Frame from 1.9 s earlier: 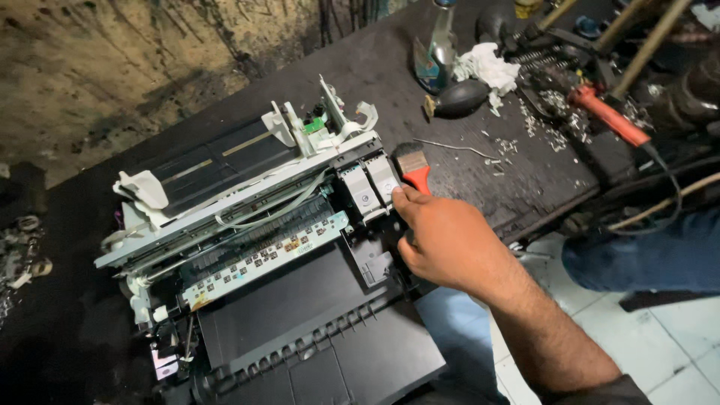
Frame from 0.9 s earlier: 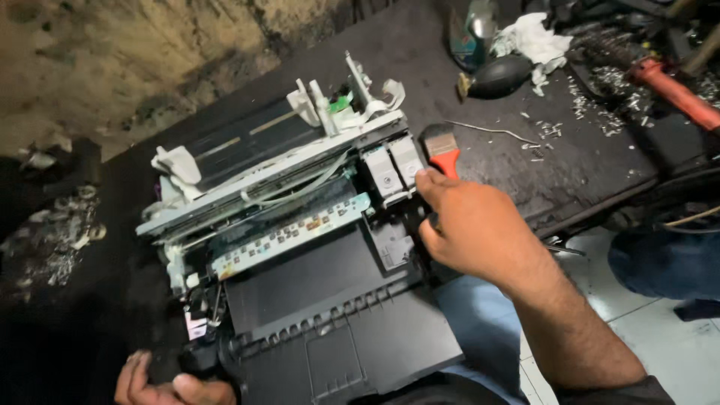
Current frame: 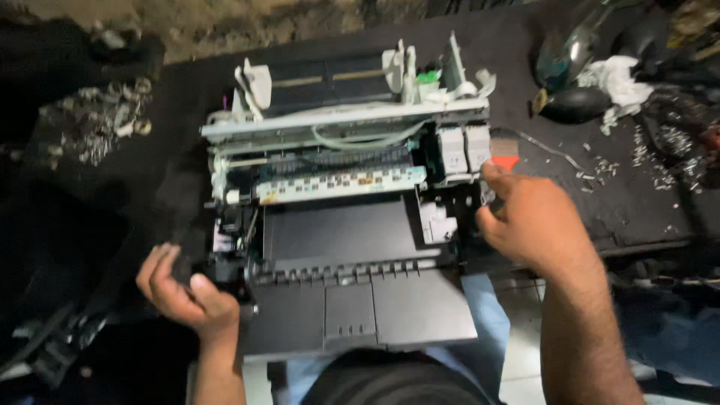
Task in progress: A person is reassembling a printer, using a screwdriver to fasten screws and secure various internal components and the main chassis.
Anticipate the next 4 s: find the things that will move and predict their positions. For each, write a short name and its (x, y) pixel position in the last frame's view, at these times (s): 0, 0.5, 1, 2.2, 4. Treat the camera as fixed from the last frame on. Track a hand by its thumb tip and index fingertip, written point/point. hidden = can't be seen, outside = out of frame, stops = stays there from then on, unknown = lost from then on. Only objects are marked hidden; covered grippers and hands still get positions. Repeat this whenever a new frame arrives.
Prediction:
ink cartridge carriage: (464, 152) (464, 152) (464, 152) (421, 149) (344, 165)
grey cartridge cover marked B: (478, 149) (478, 149) (478, 149) (434, 146) (357, 157)
right hand: (487, 212)/(489, 170) (517, 207)/(495, 158) (482, 195)/(493, 151) (434, 201)/(442, 154) (585, 179)/(587, 123)

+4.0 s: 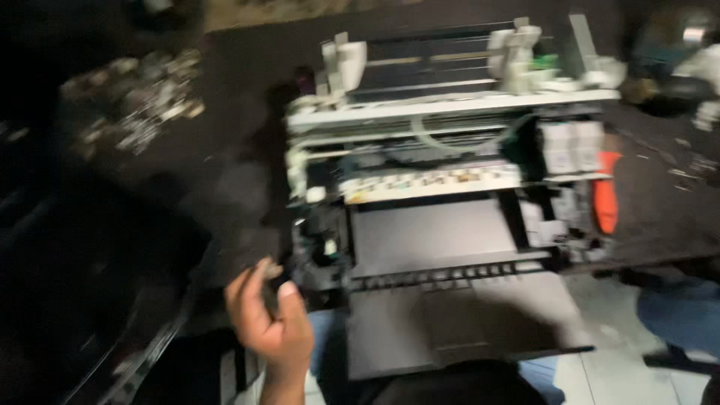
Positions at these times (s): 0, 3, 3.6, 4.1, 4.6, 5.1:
yellow-handled screwdriver: hidden (609, 212) (611, 181) (622, 184) (632, 185) (640, 187)
left hand: (284, 287)/(267, 264) (303, 272)/(273, 259) (313, 263)/(279, 256) (309, 267)/(277, 259) (298, 274)/(274, 267) (247, 291)/(246, 274)
right hand: (690, 186)/(695, 127) (680, 204)/(686, 199) (661, 180)/(685, 161) unknown

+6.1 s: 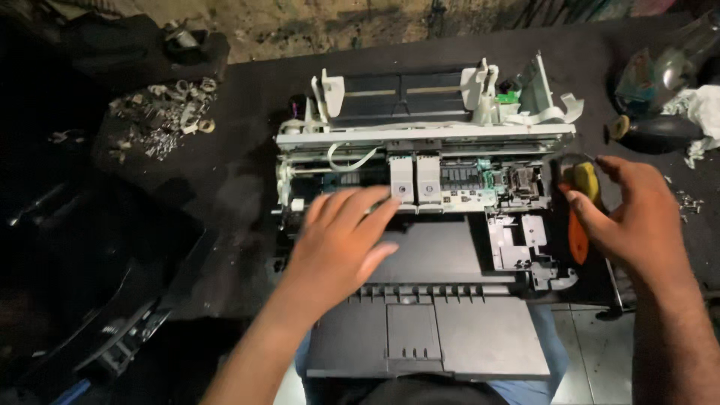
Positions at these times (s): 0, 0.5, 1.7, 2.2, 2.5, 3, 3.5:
yellow-handled screwdriver: (588, 187) (590, 211) stops
grey cartridge cover marked C: (402, 180) (402, 180) (401, 180) (408, 166) (411, 158) (407, 154) (407, 154)
grey cartridge cover marked B: (428, 180) (428, 170) (438, 153) stops
left hand: (390, 248)/(394, 205) (406, 212)/(433, 194) (415, 223)/(399, 162) (408, 167)/(402, 180) (411, 167)/(409, 146) (398, 216)/(394, 201) (398, 204)/(388, 206)
right hand: (574, 200)/(600, 163) (520, 252)/(538, 207) (582, 264)/(599, 229) (541, 264)/(553, 231) (516, 265)/(526, 209) (436, 235)/(433, 190) (468, 215)/(476, 186)

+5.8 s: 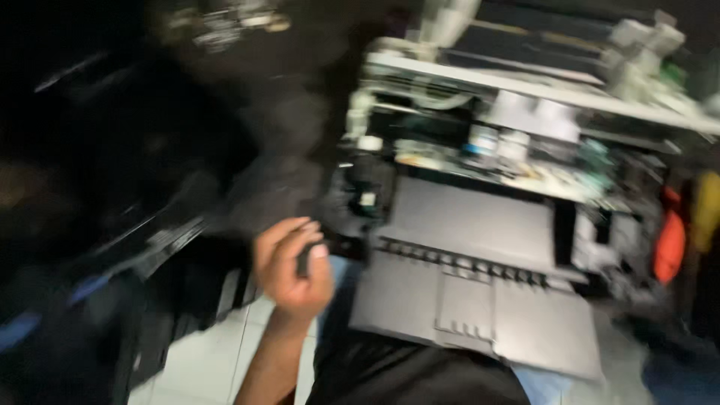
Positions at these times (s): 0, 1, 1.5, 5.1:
left hand: (315, 246)/(317, 233) (312, 220)/(317, 196) (335, 160)/(344, 155) (365, 145)/(326, 146)

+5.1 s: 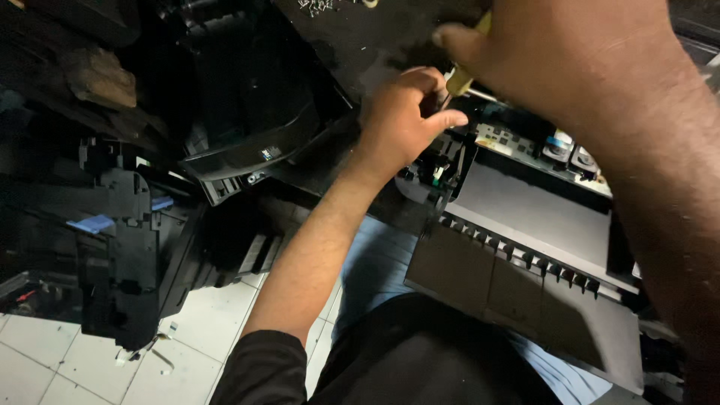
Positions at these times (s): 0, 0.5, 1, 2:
left hand: (468, 115)/(433, 108) (469, 115)/(434, 110) (458, 131)/(432, 116) (549, 236)/(569, 206)

